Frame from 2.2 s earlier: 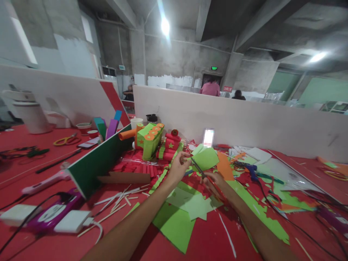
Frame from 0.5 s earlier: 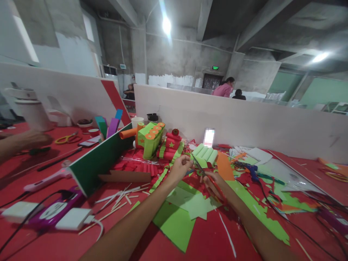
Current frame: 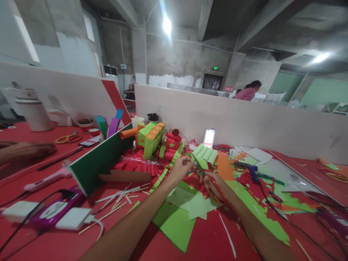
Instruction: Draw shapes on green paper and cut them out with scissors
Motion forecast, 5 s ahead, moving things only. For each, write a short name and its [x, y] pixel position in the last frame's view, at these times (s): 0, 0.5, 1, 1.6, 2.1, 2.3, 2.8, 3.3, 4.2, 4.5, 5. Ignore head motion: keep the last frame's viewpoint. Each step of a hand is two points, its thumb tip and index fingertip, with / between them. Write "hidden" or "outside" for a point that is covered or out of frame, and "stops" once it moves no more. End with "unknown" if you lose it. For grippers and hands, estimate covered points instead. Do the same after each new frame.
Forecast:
red and yellow handled scissors: [204, 173] [206, 173] [207, 175] [207, 178] [208, 177] [208, 177] [209, 179] [208, 178] [206, 172] [206, 169] [210, 167]
bright green paper sheet: [200, 163] [202, 164] [203, 164] [202, 165] [206, 160] [204, 158] [202, 169] [200, 169] [190, 166] stops
left hand: [198, 162]/[193, 165] [197, 163]/[194, 167] [197, 166]/[193, 170] [195, 169]/[193, 173] [196, 167]/[192, 173] [196, 168]/[191, 173] [196, 170]/[191, 176] [197, 171]/[194, 177] [201, 185]/[200, 185] [203, 177]/[201, 176] [203, 175]/[201, 173]
right hand: [203, 176]/[202, 185] [206, 177]/[202, 184] [206, 178]/[204, 185] [205, 183]/[208, 190] [204, 184]/[209, 188] [204, 184]/[211, 189] [205, 186]/[211, 191] [204, 184]/[209, 187] [203, 184]/[204, 177] [204, 181]/[204, 175] [205, 176]/[206, 171]

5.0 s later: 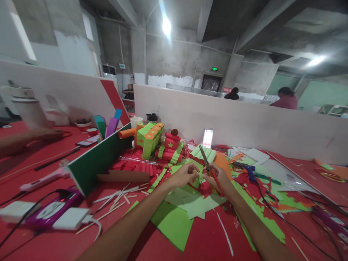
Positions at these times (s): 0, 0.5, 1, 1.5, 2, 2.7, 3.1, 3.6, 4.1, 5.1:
red and yellow handled scissors: [208, 167] [211, 168] [209, 166] [212, 168] [211, 168] [206, 173] stops
small green paper star: [201, 177] [202, 176] [201, 176] [202, 174] [195, 168] [193, 163] [194, 167] stops
left hand: [201, 175]/[199, 173] [203, 174]/[201, 177] [200, 173]/[198, 176] [202, 171]/[199, 176] [198, 169]/[195, 172] [194, 163]/[189, 167] [195, 166]/[192, 170] stops
right hand: [203, 176]/[205, 171] [205, 173]/[206, 168] [204, 177]/[205, 171] [205, 173]/[207, 169] [205, 173]/[206, 170] [206, 181]/[205, 180] stops

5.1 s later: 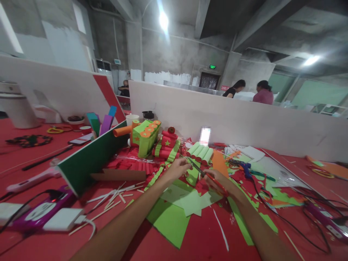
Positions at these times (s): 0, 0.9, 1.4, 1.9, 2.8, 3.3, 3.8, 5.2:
red and yellow handled scissors: [202, 173] [202, 172] [202, 173] [202, 172] [203, 167] [207, 164] [208, 166] [201, 173]
small green paper star: [192, 166] [191, 164] [191, 164] [191, 164] [197, 179] [199, 175] [194, 169] [190, 161]
left hand: [192, 165]/[190, 169] [191, 164]/[192, 169] [191, 164]/[192, 169] [192, 164]/[192, 169] [197, 182]/[194, 186] [198, 176]/[196, 177] [195, 169]/[193, 170] [191, 163]/[187, 164]
right hand: [201, 178]/[203, 182] [202, 176]/[202, 181] [201, 178]/[202, 182] [200, 178]/[203, 183] [198, 181]/[200, 173] [200, 175]/[202, 168] [202, 174]/[202, 169] [197, 178]/[200, 180]

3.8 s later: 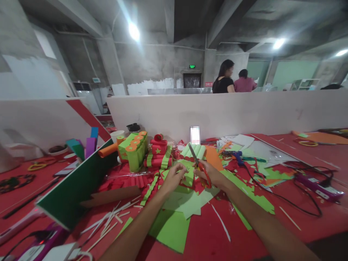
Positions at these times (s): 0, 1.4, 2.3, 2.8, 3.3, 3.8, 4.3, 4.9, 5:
red and yellow handled scissors: [198, 164] [194, 173] [194, 171] [197, 164] [199, 163] [202, 159] [201, 160] [198, 162] [196, 163]
small green paper star: [186, 170] [181, 164] [181, 163] [186, 171] [192, 174] [191, 170] [191, 170] [183, 165] [181, 163]
left hand: [187, 170]/[186, 172] [181, 165]/[179, 167] [181, 164]/[178, 167] [188, 169]/[185, 173] [192, 176]/[190, 177] [191, 171]/[189, 174] [190, 171]/[188, 174] [184, 165]/[181, 168] [183, 164]/[179, 167]
right hand: [193, 174]/[194, 169] [190, 179]/[194, 180] [191, 179]/[196, 180] [193, 171]/[194, 171] [193, 174]/[194, 166] [194, 169]/[196, 163] [193, 169]/[195, 164] [194, 168]/[194, 166] [194, 171]/[194, 170]

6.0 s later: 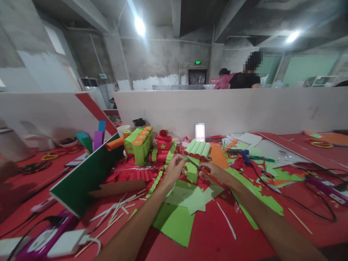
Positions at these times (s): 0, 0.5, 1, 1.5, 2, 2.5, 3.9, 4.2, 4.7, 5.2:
red and yellow handled scissors: [201, 168] [200, 168] [200, 168] [200, 168] [200, 168] [199, 168] [198, 167] [199, 164] [203, 158] [202, 159]
small green paper star: [185, 159] [186, 159] [186, 159] [185, 159] [187, 159] [187, 161] [187, 161] [187, 162] [196, 171] [194, 168]
left hand: [187, 160]/[184, 163] [187, 160]/[184, 163] [187, 160]/[184, 163] [187, 159]/[184, 163] [188, 161]/[186, 164] [188, 162]/[187, 165] [188, 162]/[187, 166] [189, 163]/[187, 167] [197, 172]/[195, 176] [194, 167]/[193, 170]
right hand: [197, 177]/[201, 176] [197, 177]/[202, 176] [198, 176]/[202, 176] [198, 175]/[203, 176] [196, 172]/[200, 176] [196, 172]/[201, 177] [195, 174]/[200, 177] [195, 171]/[198, 172] [198, 170]/[198, 163] [197, 170]/[197, 164]

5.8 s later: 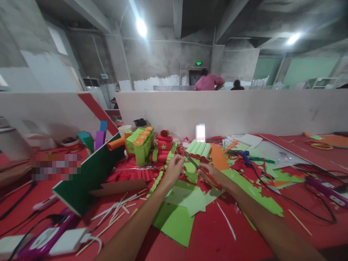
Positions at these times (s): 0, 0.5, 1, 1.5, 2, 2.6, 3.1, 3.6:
red and yellow handled scissors: [198, 167] [198, 167] [203, 160] [218, 169] [227, 171] stops
small green paper star: [185, 159] [186, 159] [191, 167] [190, 166] [196, 173] [198, 171] [188, 190] [189, 191]
left hand: [186, 159]/[183, 163] [185, 160]/[183, 163] [192, 167]/[189, 170] [192, 165]/[189, 168] [199, 173]/[196, 175] [189, 163]/[187, 164] [182, 167]/[183, 164] [186, 171]/[189, 168]
right hand: [196, 173]/[198, 175] [195, 174]/[200, 176] [200, 169]/[202, 166] [226, 173]/[218, 171] [207, 173]/[203, 168] [200, 172]/[199, 172] [193, 191]/[188, 191] [202, 173]/[199, 172]

